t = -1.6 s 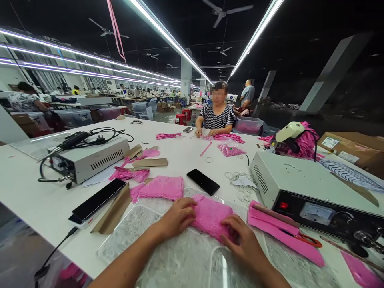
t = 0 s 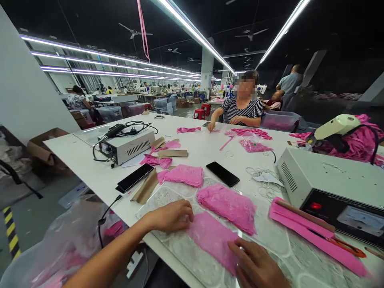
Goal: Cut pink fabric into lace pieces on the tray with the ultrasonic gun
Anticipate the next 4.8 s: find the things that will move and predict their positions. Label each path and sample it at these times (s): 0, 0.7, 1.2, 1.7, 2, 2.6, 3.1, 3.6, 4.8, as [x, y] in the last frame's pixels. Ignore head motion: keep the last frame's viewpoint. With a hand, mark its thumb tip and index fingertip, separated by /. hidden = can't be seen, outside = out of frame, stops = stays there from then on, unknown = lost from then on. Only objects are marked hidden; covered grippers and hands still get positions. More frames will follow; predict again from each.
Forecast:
pink lace piece: [227, 206] [227, 206] [227, 206] [225, 199] [226, 199] [226, 199] [225, 200] [253, 201] [303, 246]
left hand: [188, 227]/[192, 226] [191, 240]/[201, 234] [191, 240]/[203, 233] [212, 210]/[214, 204] [211, 213]/[213, 204] [211, 197]/[213, 202] [216, 195]/[219, 195] [251, 231]/[246, 208] [279, 256]/[281, 243]
right hand: [241, 261]/[228, 246] [235, 266]/[232, 271] [239, 269]/[230, 270] [230, 217]/[225, 214] [229, 210]/[228, 215] [230, 209]/[228, 215] [222, 197]/[216, 194] [266, 192]/[261, 194] [348, 262]/[327, 248]

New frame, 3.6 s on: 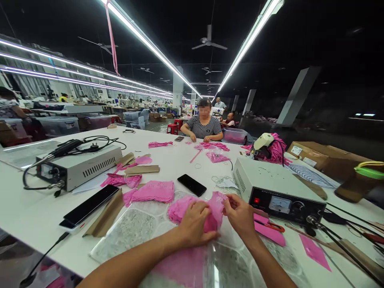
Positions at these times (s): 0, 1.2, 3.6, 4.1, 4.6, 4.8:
pink lace piece: [216, 208] [253, 239] hidden [259, 286] stops
left hand: [217, 237]/[212, 216] [239, 254]/[240, 241] unknown
right hand: [224, 197]/[221, 200] [277, 241]/[267, 235] unknown

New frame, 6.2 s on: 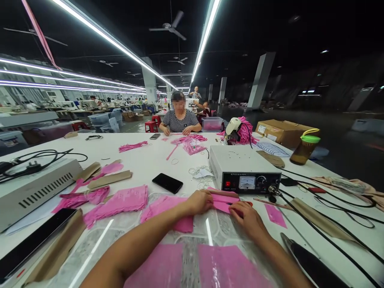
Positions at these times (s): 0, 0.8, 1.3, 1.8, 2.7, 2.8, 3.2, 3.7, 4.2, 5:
plain pink mesh piece: [223, 203] [219, 201] [217, 200] [218, 201] [224, 240] [225, 251] [231, 264] [235, 267] [235, 266] [222, 255]
plain pink mesh piece: hidden hidden hidden hidden [223, 241] [224, 252] [228, 266] [232, 269] [231, 267] [220, 256]
left hand: [216, 206]/[215, 202] [214, 200]/[212, 197] [213, 200]/[212, 204] [211, 202]/[210, 206] [208, 245]/[210, 253] [210, 274]/[211, 284] outside [214, 285]/outside [215, 282]/outside outside
right hand: [231, 209]/[228, 212] [231, 205]/[227, 208] [223, 205]/[218, 203] [224, 207]/[218, 200] [247, 247]/[236, 241] [257, 267]/[243, 259] [275, 284]/[260, 274] [280, 282]/[269, 275] [280, 280]/[272, 281] outside

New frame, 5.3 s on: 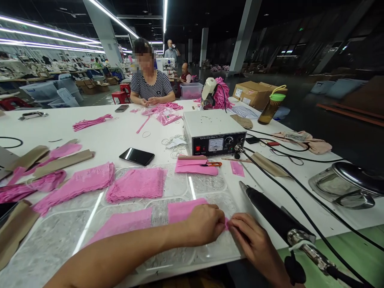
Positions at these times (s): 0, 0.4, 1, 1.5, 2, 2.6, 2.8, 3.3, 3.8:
plain pink mesh piece: [185, 210] [185, 210] [184, 209] [185, 209] [184, 209] [198, 225] [195, 223] [122, 238] [122, 241]
plain pink mesh piece: [185, 210] [185, 210] [184, 209] [185, 209] [184, 209] [191, 225] stops
left hand: [220, 226]/[221, 227] [220, 230]/[220, 228] [221, 232]/[220, 227] [223, 231]/[221, 225] [218, 221]/[221, 226] [214, 215]/[214, 219] [204, 208]/[202, 210] [118, 221]/[119, 229] [97, 236]/[101, 242]
right hand: [236, 226]/[228, 226] [234, 227]/[229, 227] [236, 223]/[233, 230] [233, 221]/[230, 228] [234, 218]/[231, 226] [230, 223]/[227, 225] [225, 223]/[224, 227] [184, 238]/[181, 236] [161, 222]/[163, 224]

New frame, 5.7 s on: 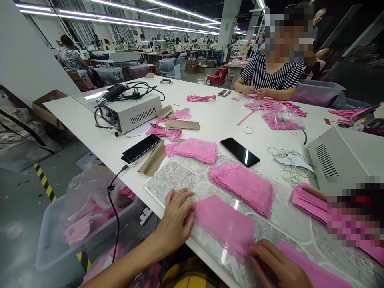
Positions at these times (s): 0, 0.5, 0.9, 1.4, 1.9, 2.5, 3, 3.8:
left hand: [188, 211]/[194, 213] [183, 213]/[195, 208] [182, 214]/[194, 212] [192, 216]/[206, 212] [242, 250]/[259, 252] [278, 265]/[301, 264] [278, 267]/[298, 266] [276, 272]/[293, 262]

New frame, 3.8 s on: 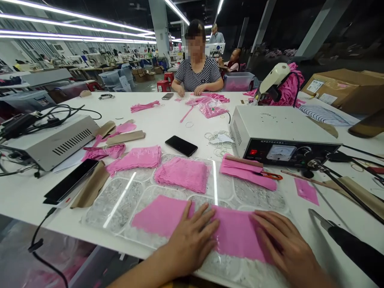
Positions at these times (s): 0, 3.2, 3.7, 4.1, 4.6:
black ultrasonic gun: [360, 250] hidden hidden outside outside

